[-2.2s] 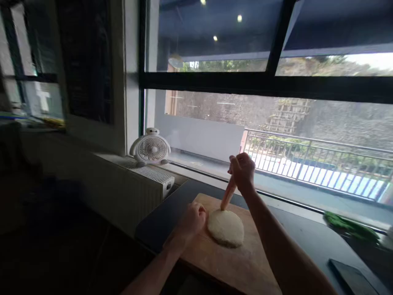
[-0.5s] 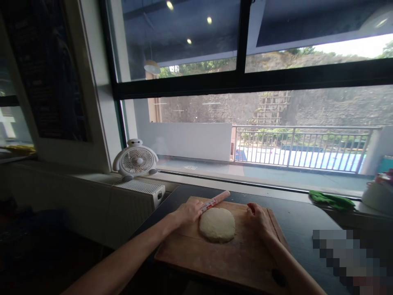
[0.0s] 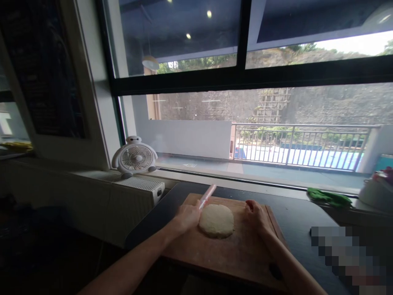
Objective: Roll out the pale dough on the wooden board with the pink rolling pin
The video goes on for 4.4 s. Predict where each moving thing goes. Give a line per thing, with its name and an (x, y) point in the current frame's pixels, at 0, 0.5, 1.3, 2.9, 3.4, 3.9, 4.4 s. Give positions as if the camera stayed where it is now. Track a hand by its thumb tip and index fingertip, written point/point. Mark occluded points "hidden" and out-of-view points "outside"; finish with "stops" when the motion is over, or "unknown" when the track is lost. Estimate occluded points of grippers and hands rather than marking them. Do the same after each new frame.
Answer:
pink rolling pin: (201, 204) (199, 205) (195, 206) (215, 223) (224, 220) (230, 218) (214, 234)
right hand: (248, 204)/(246, 202) (249, 205)/(246, 201) (241, 202)/(237, 196) (230, 248)/(219, 229) (241, 240)/(227, 214) (248, 231)/(240, 218) (240, 273)/(223, 232)

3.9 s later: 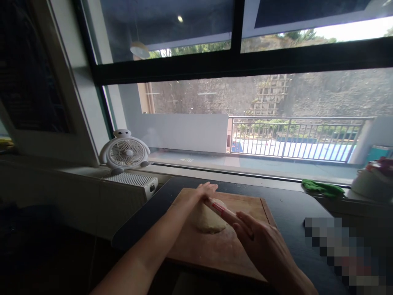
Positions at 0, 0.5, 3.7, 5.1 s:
pink rolling pin: (222, 213) (206, 230) (205, 225) (189, 207)
left hand: (218, 189)/(219, 187) (196, 195)/(198, 191) (211, 215)/(211, 207) (179, 216)/(182, 203)
right hand: (240, 227)/(232, 214) (231, 271)/(213, 229) (207, 256)/(201, 242) (206, 190)/(206, 189)

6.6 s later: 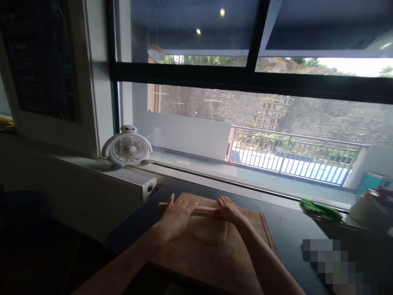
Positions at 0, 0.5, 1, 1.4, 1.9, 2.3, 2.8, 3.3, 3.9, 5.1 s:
pink rolling pin: (196, 210) (198, 222) (201, 211) (214, 221) (200, 228) (213, 215) (208, 224) (205, 217) (208, 226) (206, 210)
left hand: (188, 213)/(198, 203) (187, 220)/(201, 212) (196, 214)/(208, 208) (231, 211)/(229, 213) (206, 231)/(210, 218) (223, 204)/(224, 203) (198, 210)/(195, 215) (201, 199)/(198, 204) (204, 203)/(205, 201) (205, 195)/(204, 197)
right hand: (219, 203)/(218, 201) (220, 246)/(227, 225) unknown

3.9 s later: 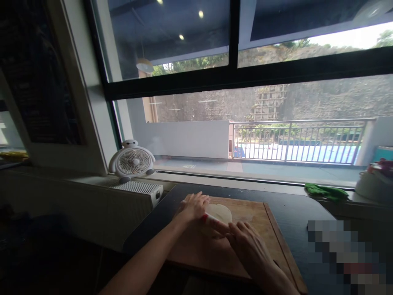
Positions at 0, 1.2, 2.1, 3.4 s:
pink rolling pin: (212, 222) (210, 207) (211, 202) (205, 222)
left hand: (207, 201)/(208, 199) (207, 193)/(207, 196) (216, 198)/(215, 201) (208, 223)/(210, 211)
right hand: (230, 235)/(228, 232) (225, 194)/(228, 199) (222, 197)/(227, 197) (225, 222)/(227, 209)

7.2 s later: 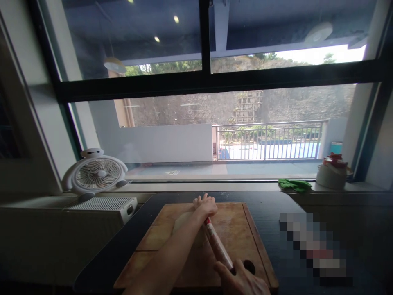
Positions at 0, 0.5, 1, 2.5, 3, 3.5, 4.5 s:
pink rolling pin: (213, 236) (200, 241) (212, 229) (206, 233) (192, 242) (205, 239) (176, 237)
left hand: (214, 204)/(215, 202) (186, 213)/(190, 214) unknown

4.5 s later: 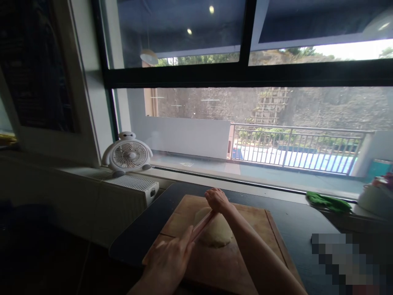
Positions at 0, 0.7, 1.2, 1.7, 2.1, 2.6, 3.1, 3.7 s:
pink rolling pin: (198, 229) (196, 232) (206, 241) (193, 228) (202, 238) (197, 230) (194, 223) (196, 226)
left hand: (190, 242)/(193, 228) (191, 243)/(194, 226) (199, 252)/(208, 230) (179, 244)/(186, 227) (183, 253)/(193, 232) (179, 242)/(185, 225) (177, 230)/(182, 220) (178, 233)/(186, 220)

